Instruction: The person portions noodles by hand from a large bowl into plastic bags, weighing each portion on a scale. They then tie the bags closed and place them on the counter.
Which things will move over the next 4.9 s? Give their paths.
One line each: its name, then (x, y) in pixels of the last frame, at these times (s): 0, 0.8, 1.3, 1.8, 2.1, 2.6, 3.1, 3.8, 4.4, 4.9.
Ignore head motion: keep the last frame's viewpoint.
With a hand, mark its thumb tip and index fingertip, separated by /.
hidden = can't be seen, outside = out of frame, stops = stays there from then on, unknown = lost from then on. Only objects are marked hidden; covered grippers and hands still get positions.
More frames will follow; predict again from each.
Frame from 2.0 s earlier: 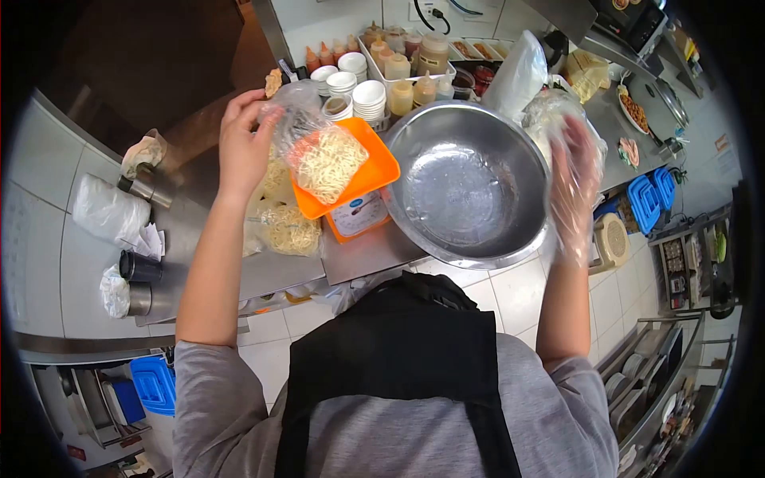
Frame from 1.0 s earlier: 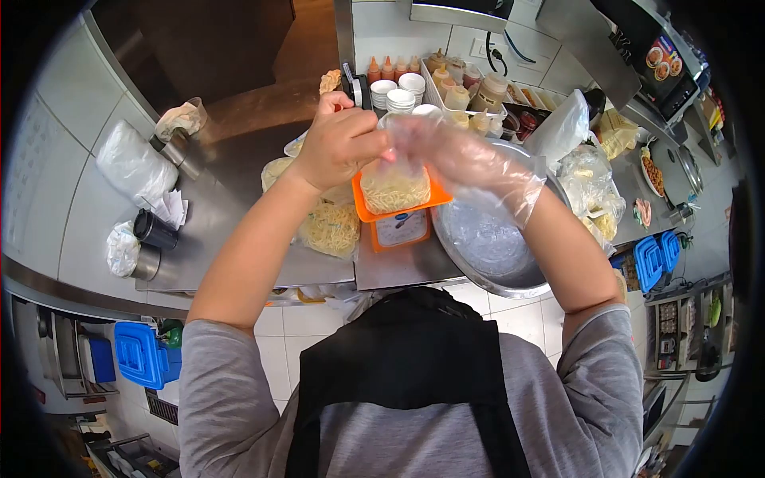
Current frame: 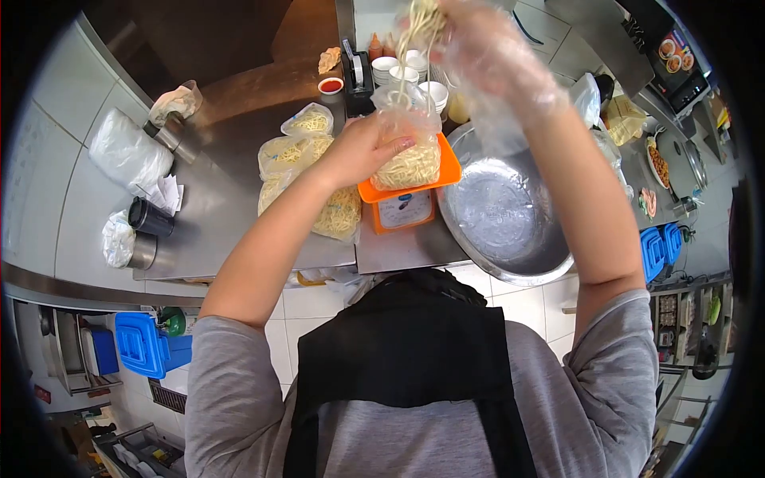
large stainless steel bowl: (504, 209) (504, 209) (504, 209) (504, 209) (504, 209) (504, 209) (504, 209) (527, 211) (232, 194) (199, 230)
handful of loose noodles: (422, 22) (650, 123) (695, 174) (669, 159) (631, 158) hidden hidden hidden hidden hidden
clear plastic bag of spare noodles: hidden (586, 187) (586, 187) (587, 211) (605, 203) (611, 189) (648, 214) hidden hidden hidden
clear disposable plastic glove: (496, 66) (663, 167) (694, 205) (664, 191) (637, 191) (644, 210) (666, 230) (608, 249) (602, 358) (545, 379)

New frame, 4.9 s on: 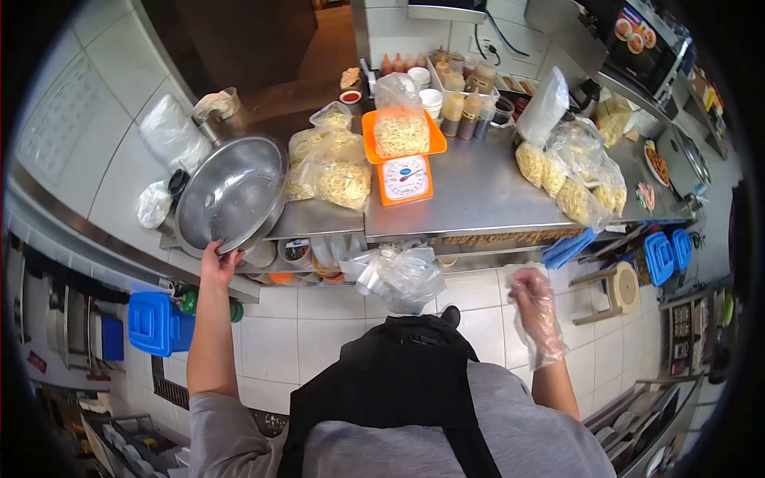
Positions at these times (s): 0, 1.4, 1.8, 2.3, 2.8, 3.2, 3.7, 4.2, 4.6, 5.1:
clear plastic bag of pale noodles: (400, 125) (400, 125) (400, 125) (400, 125) (400, 125) (400, 125) (400, 125) (400, 125) (398, 129) (463, 137)
clear disposable plastic glove: (537, 317) (340, 204) (246, 181) (251, 201) (249, 187) stops
left hand: (216, 236)/(227, 239) (262, 171)/(273, 171) (252, 164)/(240, 157) (258, 197)/(258, 187) (183, 241)/(194, 237) (198, 234)/(208, 229) (198, 257)/(197, 261) (234, 216)/(207, 209) (359, 170)/(350, 145) (455, 112)/(459, 121)
right hand: (514, 280)/(514, 275) (431, 220)/(408, 211) (425, 139)/(421, 135) (440, 138)/(430, 134) (426, 152)/(430, 140) (437, 155)/(439, 145) (420, 214)/(418, 211) (291, 188)/(280, 174) (421, 111)/(428, 93) (475, 112)/(466, 107)

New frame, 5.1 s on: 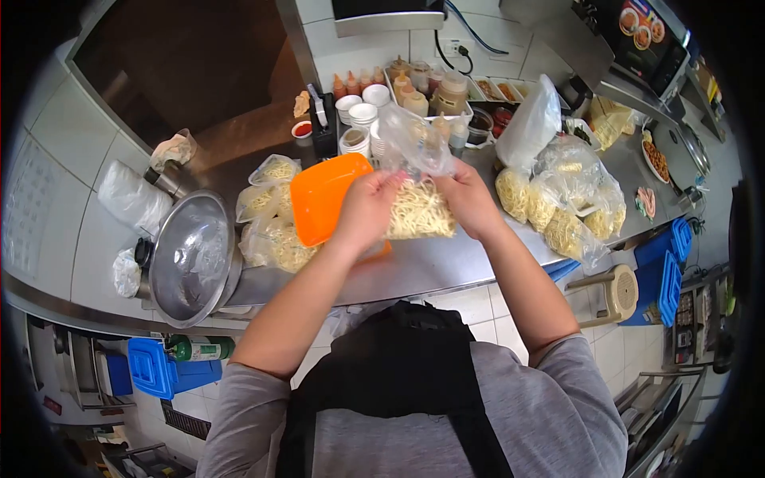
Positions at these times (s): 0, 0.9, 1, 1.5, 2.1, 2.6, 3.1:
clear plastic bag of pale noodles: (417, 201) (446, 252) (446, 254) (449, 266) (436, 263) (446, 267) (436, 284)
left hand: (402, 175)/(409, 184) (449, 236)/(437, 236) (453, 247)/(440, 238) (449, 253)/(441, 245) (433, 237)/(426, 225) (444, 277)/(446, 249) (463, 272)/(465, 272)
right hand: (429, 172)/(417, 164) (462, 242)/(463, 239) (462, 244)/(463, 239) (457, 257)/(463, 250) (443, 273)/(450, 250) (447, 279)/(454, 256) (465, 263)/(460, 251)

